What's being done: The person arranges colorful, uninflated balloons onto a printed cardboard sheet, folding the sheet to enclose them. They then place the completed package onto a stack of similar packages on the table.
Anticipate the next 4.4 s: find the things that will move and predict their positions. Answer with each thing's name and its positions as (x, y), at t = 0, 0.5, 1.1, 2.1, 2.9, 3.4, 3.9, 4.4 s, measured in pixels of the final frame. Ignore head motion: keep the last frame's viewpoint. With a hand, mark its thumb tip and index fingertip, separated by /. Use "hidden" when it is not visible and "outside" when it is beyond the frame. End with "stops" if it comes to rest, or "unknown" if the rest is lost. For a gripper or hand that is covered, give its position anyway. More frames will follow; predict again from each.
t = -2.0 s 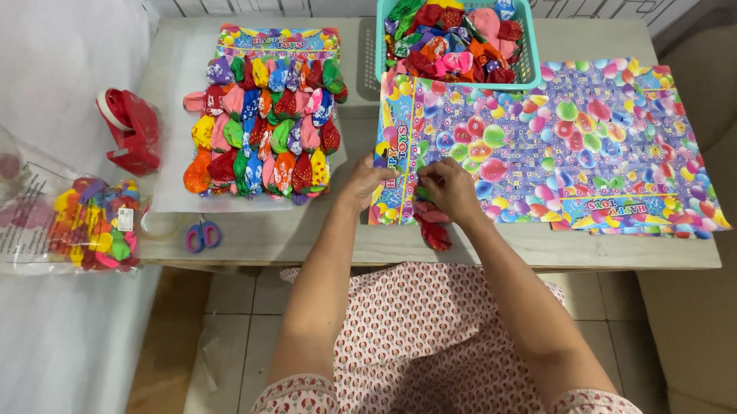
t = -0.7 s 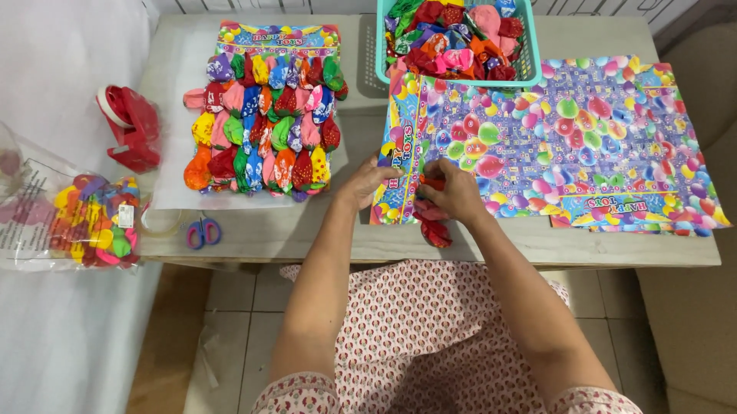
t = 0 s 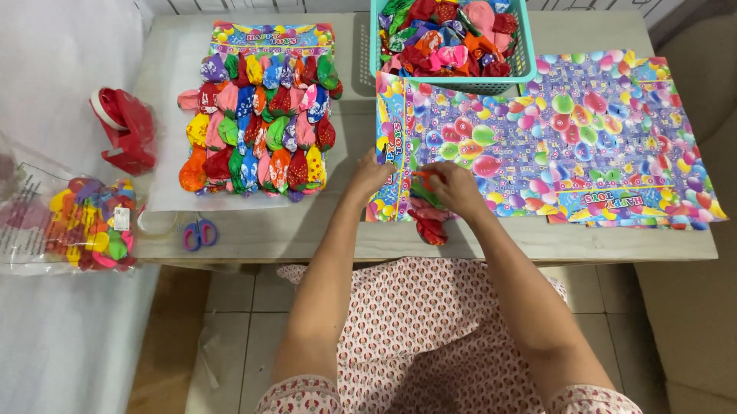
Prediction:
bright pink balloon: (450, 56) (450, 56) (450, 56) (450, 56) (448, 50) (446, 144) (435, 156) (440, 161)
left hand: (396, 170)/(389, 157) (381, 158)/(368, 125) (400, 196)/(405, 165) (394, 175)/(397, 151) (395, 170)/(399, 148) (392, 172)/(395, 151) (384, 156)/(365, 126) (399, 160)/(391, 145)
right hand: (431, 178)/(421, 170) (454, 171)/(442, 155) (423, 211)/(416, 189) (448, 155)/(441, 143) (458, 59)/(461, 52) (450, 156)/(455, 145) (435, 162)/(436, 155) (430, 168)/(432, 157)

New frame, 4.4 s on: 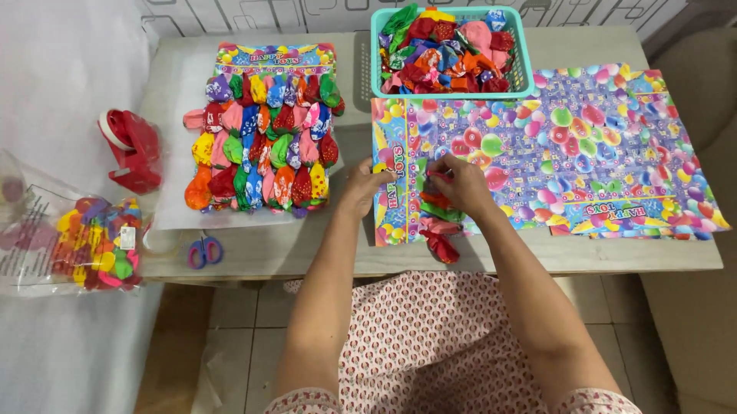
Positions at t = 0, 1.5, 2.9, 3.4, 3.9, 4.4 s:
left hand: (399, 175)/(391, 160) (400, 166)/(399, 147) (405, 167)/(405, 149) (402, 163)/(402, 142) (399, 166)/(400, 150) (395, 165)/(375, 130)
right hand: (430, 182)/(433, 171) (420, 180)/(419, 176) (422, 179)/(429, 173) (426, 177)/(434, 171) (438, 182)/(431, 174) (460, 170)/(450, 165)

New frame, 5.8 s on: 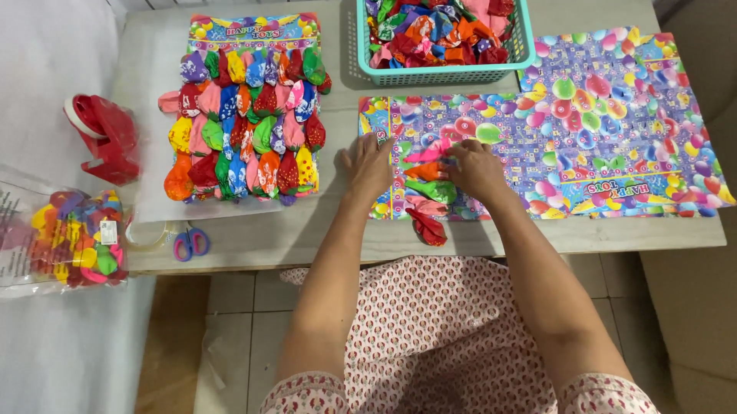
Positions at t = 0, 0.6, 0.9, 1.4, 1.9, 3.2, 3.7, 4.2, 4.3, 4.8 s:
dark red balloon: hidden hidden (455, 60) (434, 100) (425, 146) (427, 155) stops
left hand: (390, 167)/(393, 142) (390, 166)/(396, 139) (387, 171)/(394, 146) (391, 174)/(396, 150) (396, 171)/(397, 148) (397, 150)/(395, 134) (398, 153)/(399, 134) stops
right hand: (447, 166)/(446, 152) (451, 113)/(444, 99) (434, 76)/(434, 74) (439, 97)/(444, 90) (433, 144)/(424, 134) (422, 148)/(423, 148) stops

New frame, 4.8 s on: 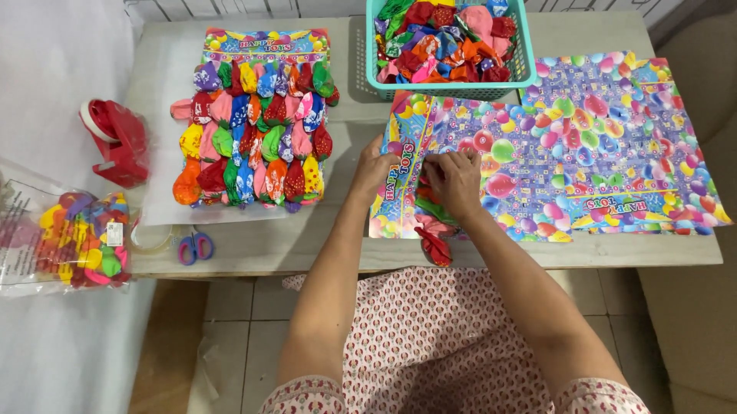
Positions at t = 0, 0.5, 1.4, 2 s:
printed cardboard sheet: (470, 169) (469, 170) (474, 157) (471, 152)
left hand: (404, 164)/(407, 143) (402, 165)/(405, 147) (401, 154)/(402, 139) (391, 147)/(394, 130)

